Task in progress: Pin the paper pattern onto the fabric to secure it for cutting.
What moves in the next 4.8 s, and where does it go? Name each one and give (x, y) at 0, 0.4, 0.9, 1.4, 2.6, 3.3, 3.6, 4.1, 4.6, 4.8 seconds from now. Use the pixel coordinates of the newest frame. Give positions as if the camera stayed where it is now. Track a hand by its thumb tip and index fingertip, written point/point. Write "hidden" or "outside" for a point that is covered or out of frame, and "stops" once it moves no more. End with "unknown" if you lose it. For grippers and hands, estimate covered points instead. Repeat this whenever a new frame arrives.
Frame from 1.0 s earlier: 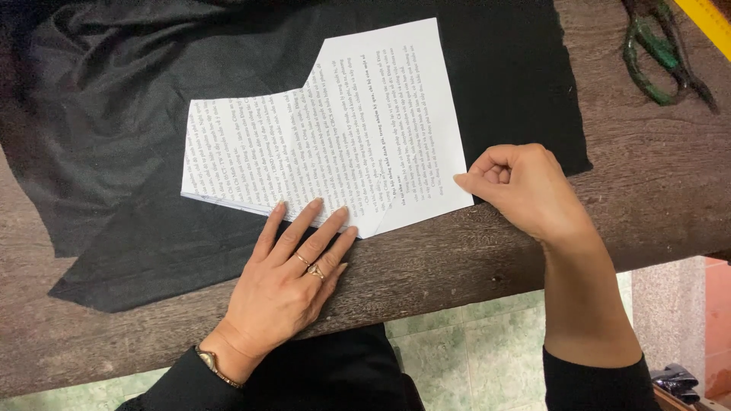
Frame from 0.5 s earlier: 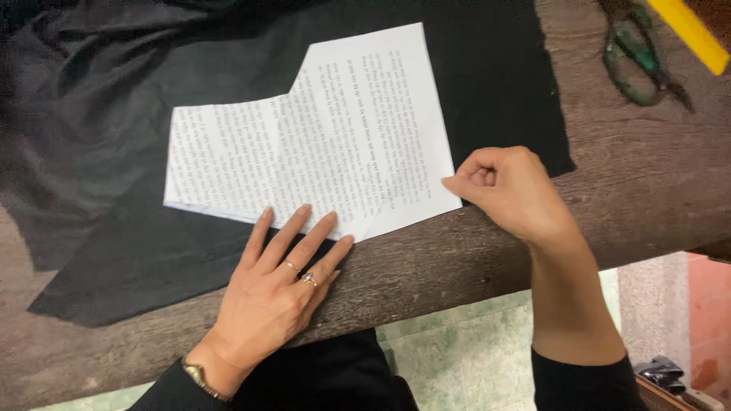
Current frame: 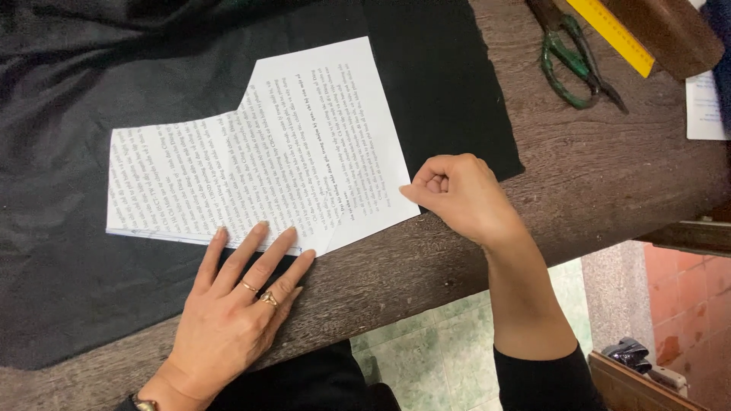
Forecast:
left hand: (298, 289)/(312, 251) (297, 280)/(307, 255) (309, 259)/(298, 251) (301, 259)/(328, 233) (294, 257)/(392, 239) (289, 255)/(320, 199) (259, 238)/(268, 203) (269, 298)/(297, 259) (266, 276)/(282, 260) (258, 274)/(269, 262)
right hand: (405, 191)/(421, 203) (405, 195)/(422, 207) (408, 202)/(424, 214) (406, 206)/(421, 218) (428, 193)/(420, 192) (367, 232)/(375, 206) (342, 245)/(374, 196) (339, 245)/(371, 197) (340, 248)/(373, 199) (344, 240)/(373, 199)

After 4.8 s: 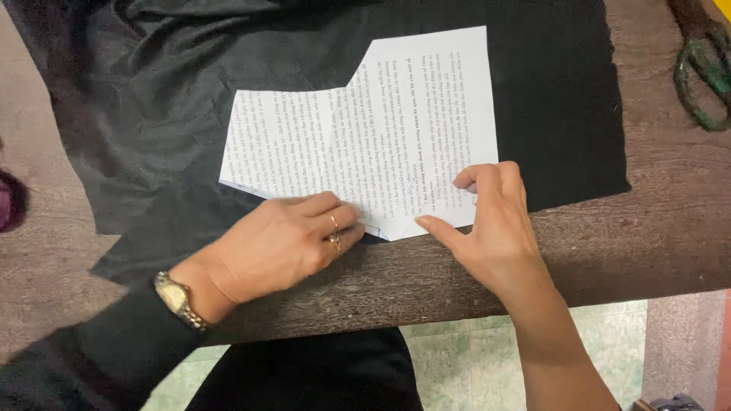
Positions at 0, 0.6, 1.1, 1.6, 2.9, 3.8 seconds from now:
left hand: (343, 239)/(355, 229) (252, 279)/(259, 216) (359, 232)/(347, 243) (359, 232)/(375, 225) (340, 276)/(354, 229) (355, 181)/(317, 138)
right hand: (424, 223)/(461, 186) (420, 230)/(460, 189) (422, 228)/(466, 184) (422, 227)/(466, 184) (416, 220)/(459, 180) (420, 198)/(461, 161)

